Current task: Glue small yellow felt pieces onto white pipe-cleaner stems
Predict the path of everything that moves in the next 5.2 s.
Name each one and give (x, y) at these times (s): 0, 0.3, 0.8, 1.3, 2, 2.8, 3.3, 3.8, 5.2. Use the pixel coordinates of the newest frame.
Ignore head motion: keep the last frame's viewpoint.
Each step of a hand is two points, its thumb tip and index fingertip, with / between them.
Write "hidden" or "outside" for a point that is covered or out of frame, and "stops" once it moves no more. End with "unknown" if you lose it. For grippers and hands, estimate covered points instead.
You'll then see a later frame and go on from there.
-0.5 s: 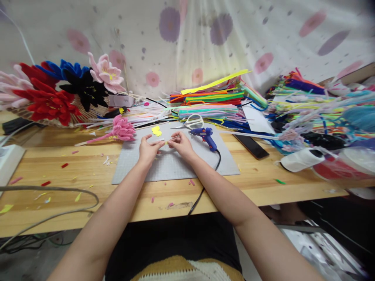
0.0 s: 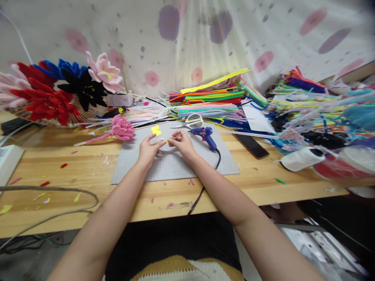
right hand: (168, 140)/(174, 136) (167, 140)/(173, 136) (168, 139)/(174, 136) (166, 139)/(173, 136) (162, 147)/(167, 136) (163, 146)/(168, 137) (163, 146)/(169, 137) (164, 144)/(171, 137) (168, 141)/(174, 134)

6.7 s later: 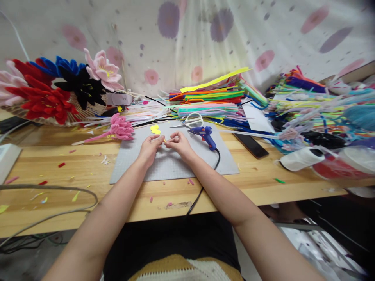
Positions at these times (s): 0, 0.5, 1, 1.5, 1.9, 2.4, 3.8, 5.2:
blue hot glue gun: (205, 134) (205, 134) (205, 134) (205, 134) (205, 128) (187, 139) (186, 140) (206, 132)
left hand: (166, 137)/(160, 136) (167, 140)/(158, 135) (166, 139)/(157, 135) (163, 139)/(154, 136) (160, 140)/(150, 138) (163, 141)/(153, 140) (164, 141)/(155, 141) (162, 141)/(150, 138)
right hand: (165, 144)/(172, 137) (166, 142)/(173, 136) (171, 141)/(176, 135) (208, 145)/(216, 147) (197, 132)/(199, 135) (181, 143)/(186, 150) (179, 145)/(184, 151) (199, 136)/(202, 137)

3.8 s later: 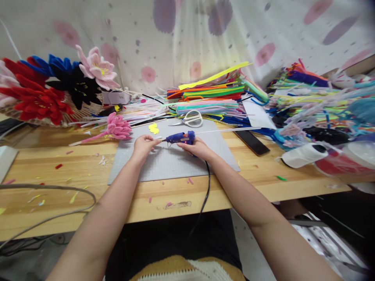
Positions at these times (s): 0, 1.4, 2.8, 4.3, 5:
blue hot glue gun: (184, 139) (205, 130) (207, 133) stops
short white pipe-cleaner stem with yellow tip: (161, 139) (159, 139) (161, 141) (178, 132) hidden
left hand: (163, 140)/(153, 140) (160, 140)/(148, 137) (165, 142)/(154, 139) (164, 143)/(151, 132) (174, 138)/(169, 120)
right hand: (177, 144)/(183, 150) (198, 134)/(201, 135) (163, 146)/(165, 145) (180, 134)/(178, 134) (182, 133)/(180, 132)

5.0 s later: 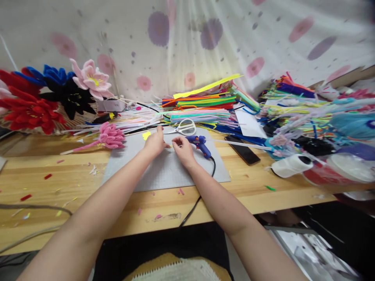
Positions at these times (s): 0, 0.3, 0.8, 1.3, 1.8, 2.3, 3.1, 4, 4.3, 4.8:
left hand: (168, 147)/(163, 129) (172, 148)/(165, 130) (167, 142)/(163, 136) (168, 150)/(167, 142) (167, 150)/(166, 144) (165, 150)/(165, 143) (166, 148)/(165, 142) (166, 145)/(157, 142) (166, 145)/(158, 142) (171, 148)/(169, 147)
right hand: (174, 143)/(173, 142) (177, 140)/(175, 139) (176, 144)/(173, 140) (175, 150)/(171, 141) (177, 150)/(171, 142) (176, 149)/(172, 142) (172, 147)/(170, 140) (165, 143)/(170, 137) stops

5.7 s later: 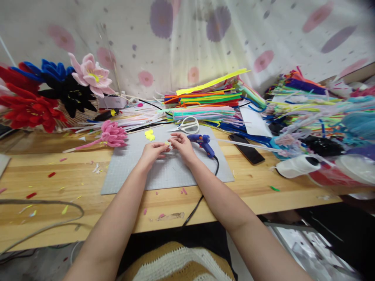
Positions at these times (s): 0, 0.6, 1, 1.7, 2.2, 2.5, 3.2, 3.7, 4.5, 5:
white-handled scissors: (185, 126) (185, 126) (185, 126) (180, 127) (179, 125) (175, 122) (145, 152) (140, 153) stops
short white pipe-cleaner stem with yellow tip: (170, 146) (168, 145) (163, 144) (152, 146) (152, 145) (147, 144) (125, 151) (125, 151) (124, 151) (122, 149)
left hand: (172, 145)/(169, 146) (172, 146)/(170, 147) (169, 145)/(166, 148) (152, 146)/(152, 147) (150, 145)/(151, 147) (146, 146)/(146, 147) (128, 153)/(129, 154) stops
right hand: (169, 140)/(171, 135) (166, 142)/(169, 136) (161, 142)/(166, 136) (186, 124)/(185, 122) (186, 119)/(186, 120) (178, 128)/(180, 123) (142, 161)/(151, 161) (138, 163)/(147, 161) (140, 162)/(148, 160) (136, 161)/(148, 160)

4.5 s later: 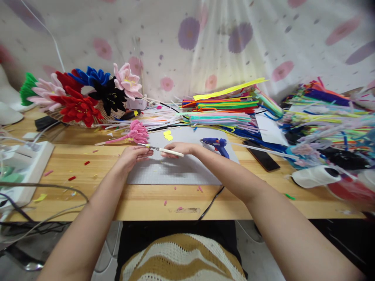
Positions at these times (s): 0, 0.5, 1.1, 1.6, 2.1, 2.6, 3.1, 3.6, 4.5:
short white pipe-cleaner stem with yellow tip: (148, 147) (146, 145) (146, 145) (146, 144) (146, 145) (145, 147) (141, 149) (140, 148) (148, 146)
left hand: (151, 150)/(151, 150) (150, 149)/(150, 150) (150, 149)/(150, 149) (149, 148)/(149, 149) (148, 149)/(148, 149) (146, 151)/(146, 150) (143, 153)/(143, 153) (141, 153)/(141, 152) (150, 147)/(149, 147)
right hand: (162, 158)/(167, 157) (159, 157)/(168, 157) (159, 157)/(168, 157) (159, 157)/(166, 157) (159, 157)/(167, 158) (159, 159)/(166, 159) (158, 160)/(164, 161) (158, 160)/(163, 160) (173, 157)/(174, 154)

